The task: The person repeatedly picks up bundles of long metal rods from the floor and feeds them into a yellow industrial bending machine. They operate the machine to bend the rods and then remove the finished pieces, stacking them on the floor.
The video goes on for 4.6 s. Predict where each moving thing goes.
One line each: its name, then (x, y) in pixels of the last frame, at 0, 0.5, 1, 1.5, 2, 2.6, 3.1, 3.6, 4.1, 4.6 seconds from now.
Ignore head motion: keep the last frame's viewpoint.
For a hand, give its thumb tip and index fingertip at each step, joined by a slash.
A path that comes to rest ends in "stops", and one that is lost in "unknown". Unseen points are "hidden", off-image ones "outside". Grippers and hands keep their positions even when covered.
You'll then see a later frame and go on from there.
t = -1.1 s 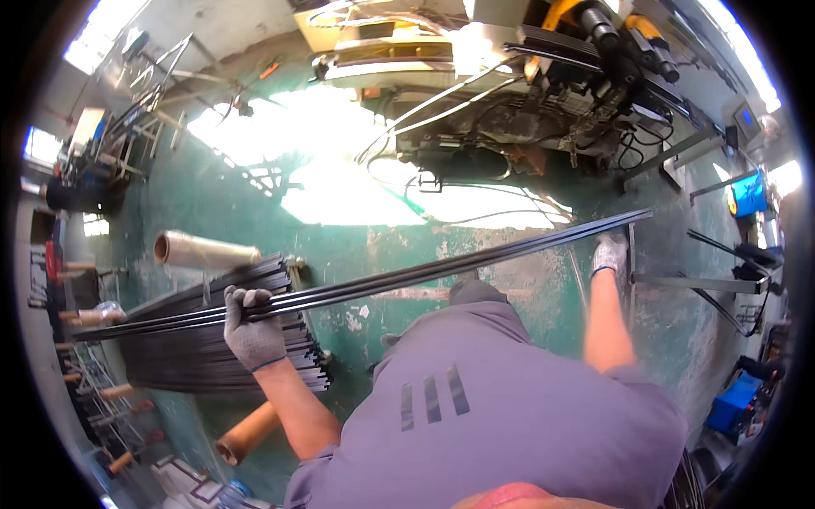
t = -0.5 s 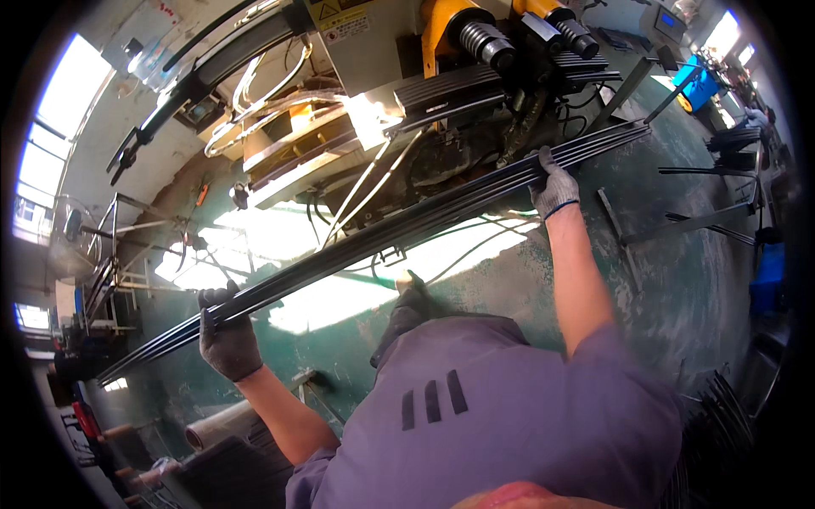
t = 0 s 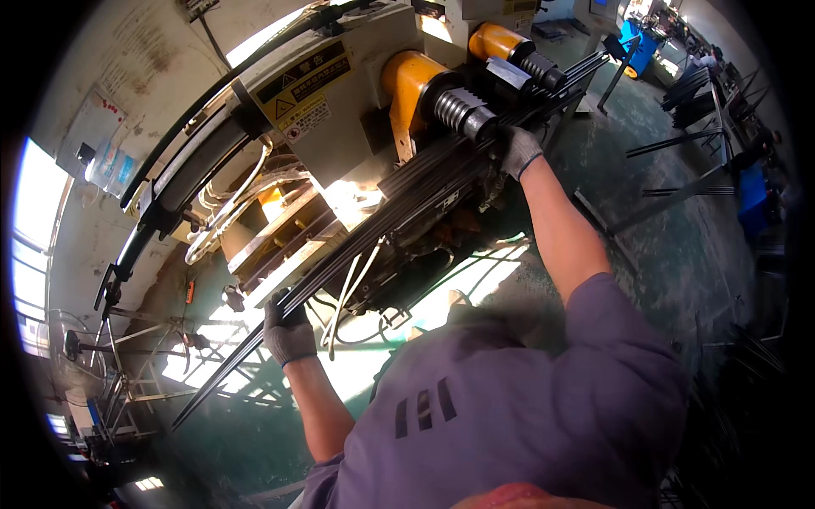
bundle of long black metal rods: (414, 196) (431, 166) (436, 167) (431, 180) (422, 171) (403, 192) (365, 208) (436, 157) (487, 111) (487, 111)
left hand: (270, 300)/(277, 293) (292, 257)/(298, 249) (304, 245)/(310, 236) (286, 262)/(291, 252) (319, 240)/(340, 221) (180, 380)/(190, 367) (201, 351)/(199, 338) (197, 353)/(205, 341) (280, 340)/(296, 325) (378, 242)/(371, 240)
right hand: (491, 143)/(485, 134) (486, 118)/(477, 121) (501, 140)/(498, 135) (524, 181)/(521, 185) (488, 210)/(485, 206) (511, 280)/(515, 283) (478, 276)/(484, 279) (477, 290)/(481, 292) (503, 253)/(506, 256) (521, 217)/(527, 225)

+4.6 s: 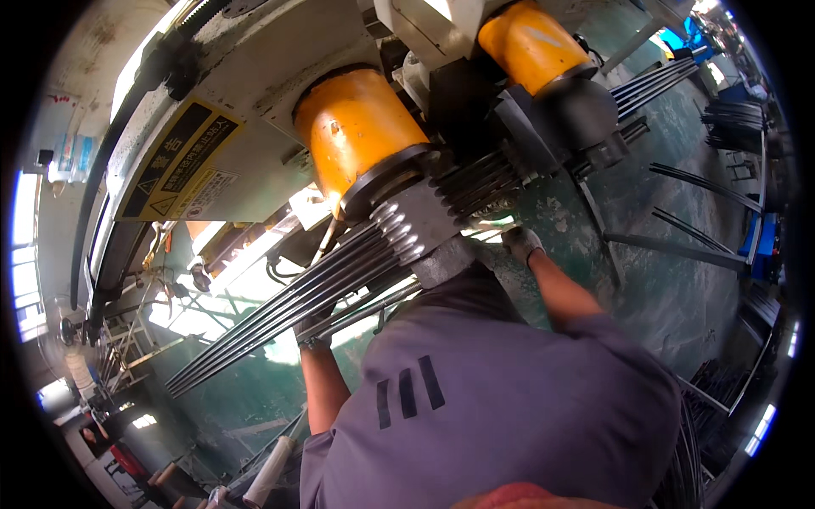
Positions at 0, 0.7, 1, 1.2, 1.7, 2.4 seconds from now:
bundle of long black metal rods: (474, 186) (474, 186) (474, 186) (474, 186) (467, 172) (557, 247)
left hand: (322, 291)/(316, 280) (320, 318)/(301, 308) (298, 325)/(279, 311) (260, 343)/(256, 320) (112, 375)/(98, 343) unknown
right hand: (505, 235)/(509, 245) (546, 199)/(544, 186) (554, 171)/(548, 153) (553, 155)/(540, 138) (545, 130)/(531, 118) (529, 111)/(520, 104)

